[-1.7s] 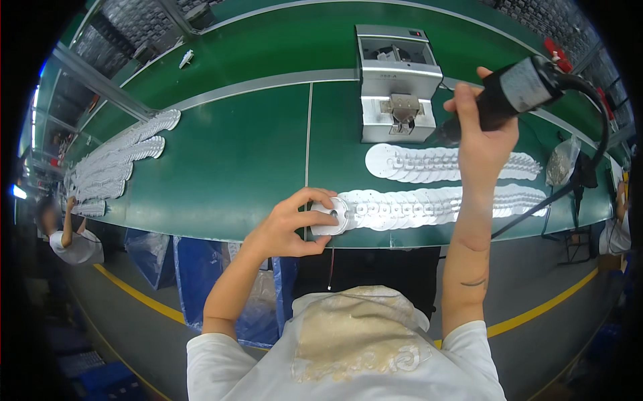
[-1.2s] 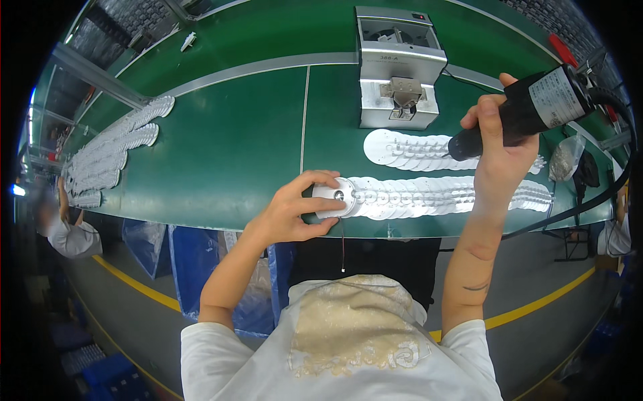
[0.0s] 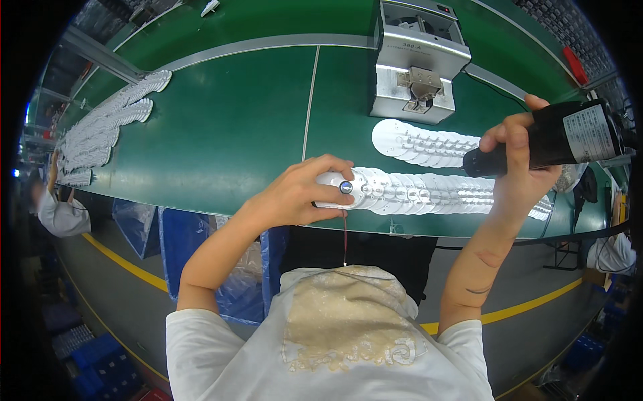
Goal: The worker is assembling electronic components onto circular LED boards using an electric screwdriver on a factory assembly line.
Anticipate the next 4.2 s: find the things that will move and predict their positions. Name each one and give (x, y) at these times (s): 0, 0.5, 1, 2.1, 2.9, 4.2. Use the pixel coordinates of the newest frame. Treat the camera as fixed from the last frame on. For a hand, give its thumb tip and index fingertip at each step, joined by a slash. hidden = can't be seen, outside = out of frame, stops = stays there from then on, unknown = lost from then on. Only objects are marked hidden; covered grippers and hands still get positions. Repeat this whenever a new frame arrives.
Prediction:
black electric screwdriver: (548, 139) (548, 148) (523, 47) (464, 141) (466, 121) (459, 166)
white plastic housing with wire: (338, 188) (338, 188) (363, 175) (351, 183) stops
left hand: (341, 213)/(349, 202) (347, 215)/(354, 204) (358, 216)/(369, 206) stops
right hand: (509, 124)/(523, 95) (555, 151)/(544, 89) (493, 11)/(505, 2) (425, 135)/(457, 85) (419, 129)/(436, 76) (427, 168)/(447, 116)

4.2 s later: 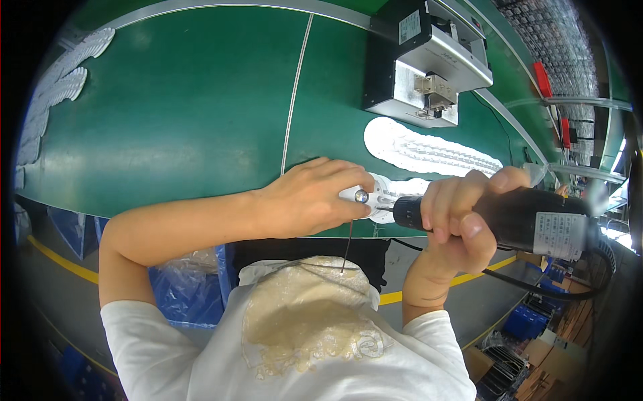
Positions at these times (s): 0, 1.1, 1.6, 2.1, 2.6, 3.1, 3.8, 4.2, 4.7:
black electric screwdriver: (497, 219) (545, 213) (539, 206) (543, 206) (545, 205) (542, 220) (552, 178) (546, 99) (539, 88)
white plastic housing with wire: (355, 196) (264, 24) outside stops
white plastic housing with wire: outside outside outside outside (485, 234) (478, 246) (442, 212) (427, 210) (428, 209)
left hand: (347, 221)/(362, 212) (246, 60)/(253, 30) outside outside (343, 220)/(357, 207) (346, 216)/(368, 206) (351, 221)/(367, 213) stops
right hand: (472, 216)/(499, 168) (537, 216)/(554, 179) (514, 210)/(537, 184) (528, 215)/(551, 187) (531, 201)/(547, 160) (527, 215)/(544, 177) (547, 177)/(557, 124) (537, 79)/(541, 55) (521, 71)/(527, 47)

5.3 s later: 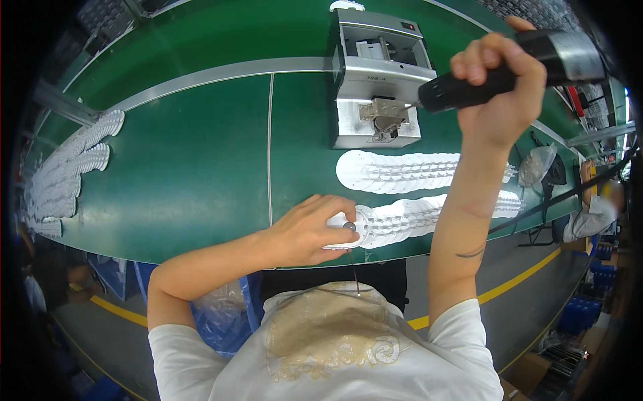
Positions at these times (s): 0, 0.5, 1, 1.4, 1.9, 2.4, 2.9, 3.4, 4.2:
black electric screwdriver: (510, 68) (489, 76) (526, 78) (549, 76) (461, 57) (476, 175) (447, 196) (454, 176) (454, 59)
right hand: (516, 51)/(505, 18) (454, 70)/(454, 34) (543, 62)/(531, 29) (568, 61)/(567, 35) (430, 48)/(427, 19) (445, 182)/(455, 117) (395, 206)/(414, 159) (411, 192)/(427, 124) (424, 49)/(426, 31)

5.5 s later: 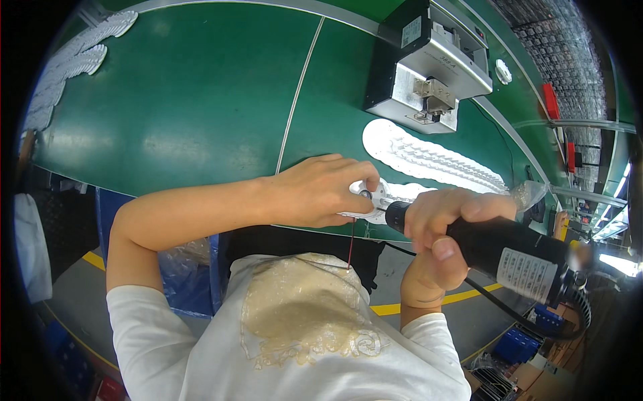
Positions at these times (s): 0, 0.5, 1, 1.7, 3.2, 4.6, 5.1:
black electric screwdriver: (480, 244) (472, 248) (544, 203) (527, 205) (510, 159) (528, 193) (529, 193)
white plastic housing with wire: (361, 197) (364, 196) (300, 142) outside (509, 50) stops
white plastic housing with wire: hidden hidden hidden hidden (298, 147) (422, 209) (415, 207)
left hand: (348, 217)/(367, 211) (343, 221)/(364, 210) (297, 178)/(309, 146) (297, 51)/(282, 25) (247, 152)/(267, 92) (348, 214)/(367, 205) (348, 216)/(366, 211)
right hand: (436, 240)/(475, 203) (421, 238)/(457, 207) (534, 207)/(550, 163) (500, 205)/(517, 173) (494, 181)/(508, 144) (491, 188)/(514, 158) (493, 186)/(516, 149)

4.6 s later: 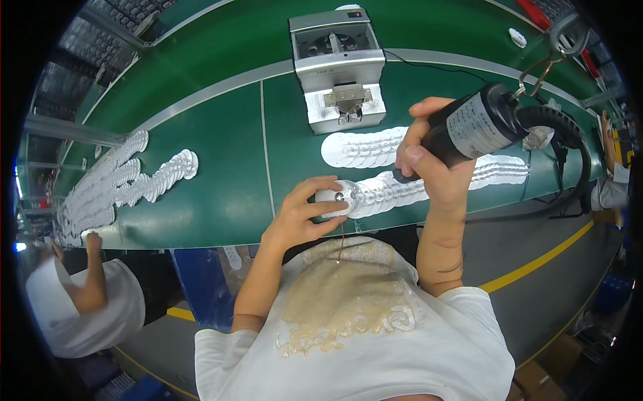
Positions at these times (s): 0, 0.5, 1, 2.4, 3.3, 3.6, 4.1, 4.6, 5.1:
black electric screwdriver: (457, 132) (452, 133) (438, 83) (386, 156) (403, 108) (393, 38) (385, 59) (383, 183) (378, 214)
white plastic housing with wire: (335, 198) (329, 200) (326, 202) (317, 204) stops
right hand: (403, 151)/(415, 109) (403, 148)/(412, 99) (393, 85)/(410, 43) (355, 168)/(366, 125) (370, 114)/(379, 69) (364, 34)/(369, 8) (358, 62)/(360, 33) (360, 189)/(370, 145) (344, 219)/(362, 188)

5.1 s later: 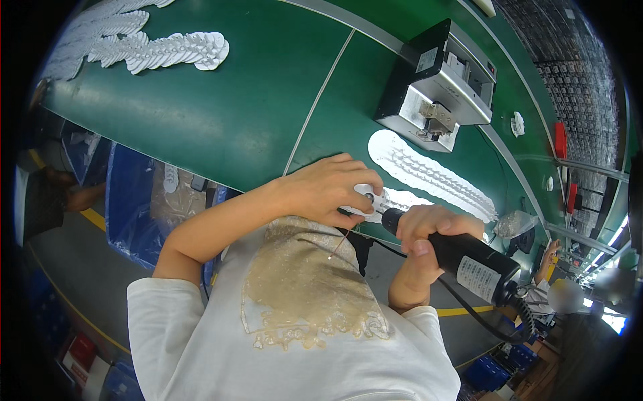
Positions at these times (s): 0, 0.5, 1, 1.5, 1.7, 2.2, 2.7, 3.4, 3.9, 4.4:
black electric screwdriver: (454, 253) (454, 239) (497, 239) (491, 258) (492, 252) (503, 220) (501, 224) (500, 236) stops
white plastic housing with wire: (363, 199) (364, 198) (288, 147) (373, 36) outside outside outside outside hidden hidden
white plastic housing with wire: outside outside outside outside outside outside outside (324, 126) (378, 207) (383, 207)
left hand: (354, 220)/(364, 213) (348, 217)/(362, 209) (282, 160)/(270, 142) (300, 169)/(293, 119) (315, 165)/(310, 113) outside outside (298, 142)/(302, 117) (348, 216)/(363, 213) (353, 219)/(371, 215)
right hand: (415, 238)/(449, 223) (412, 229)/(442, 208) (477, 233)/(496, 207) (465, 250)/(488, 228) (463, 245)/(486, 224) (491, 229)/(502, 187) (487, 238)/(495, 194) (471, 245)/(488, 201) stops

